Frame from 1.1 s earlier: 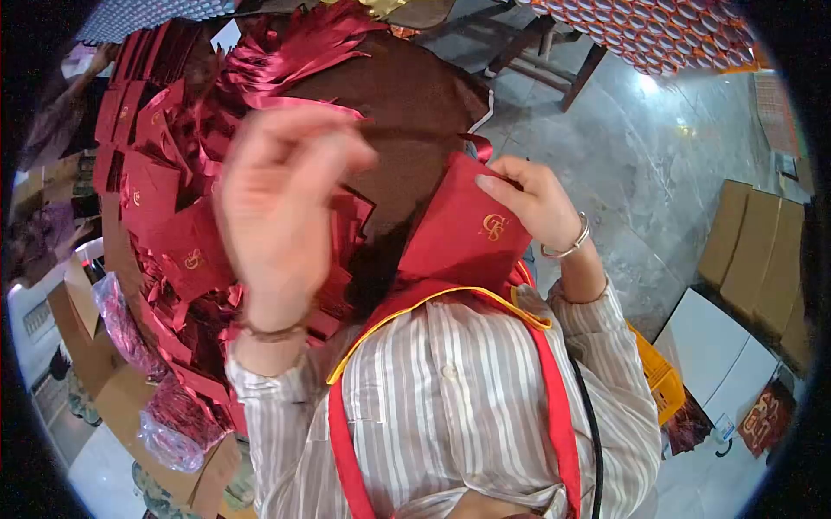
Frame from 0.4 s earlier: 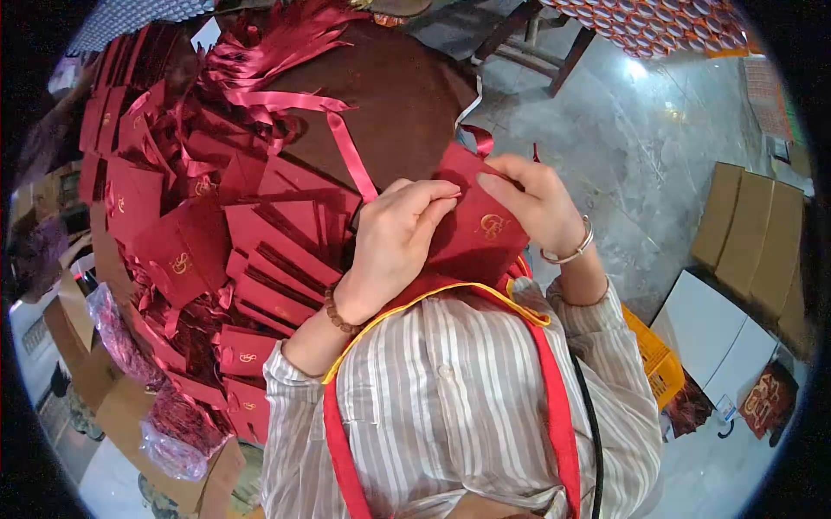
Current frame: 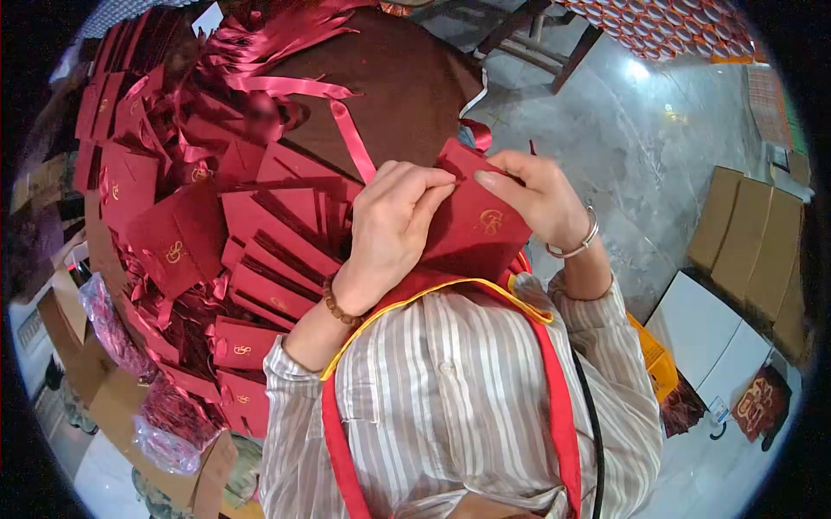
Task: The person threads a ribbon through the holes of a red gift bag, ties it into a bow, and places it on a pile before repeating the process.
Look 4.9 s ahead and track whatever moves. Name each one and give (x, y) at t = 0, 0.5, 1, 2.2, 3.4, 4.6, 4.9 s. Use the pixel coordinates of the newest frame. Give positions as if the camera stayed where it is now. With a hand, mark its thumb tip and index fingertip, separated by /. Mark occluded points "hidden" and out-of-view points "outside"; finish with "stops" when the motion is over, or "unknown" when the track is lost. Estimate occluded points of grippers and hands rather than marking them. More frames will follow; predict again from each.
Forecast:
left hand: (442, 191)/(446, 178) (447, 170)/(448, 161) (462, 182)/(460, 175) (449, 174)/(444, 170) (451, 189)/(444, 185) stops
right hand: (483, 182)/(480, 180) (497, 195)/(485, 188) (496, 196)/(474, 176) (477, 191)/(467, 179) (482, 198)/(470, 182) stops

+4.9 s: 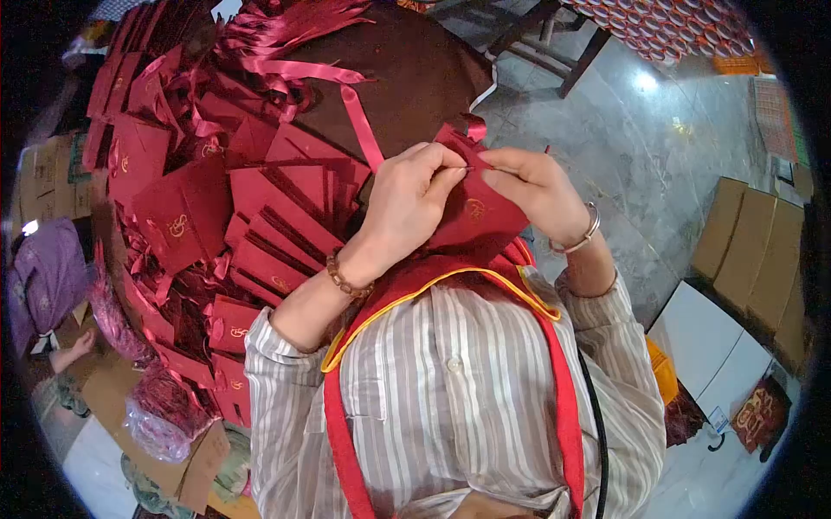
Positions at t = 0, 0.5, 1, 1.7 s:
red gift bag with gold logo: (473, 204) (479, 209) (470, 214) (438, 217)
pink-red satin ribbon: (373, 153) (379, 157) (372, 153) (370, 196)
left hand: (457, 171)/(454, 162) (456, 179)/(457, 172) (455, 172)/(456, 144) (455, 164)/(437, 163)
right hand: (485, 179)/(473, 164) (488, 183)/(476, 162) (484, 188)/(472, 161) (456, 202)/(453, 184)

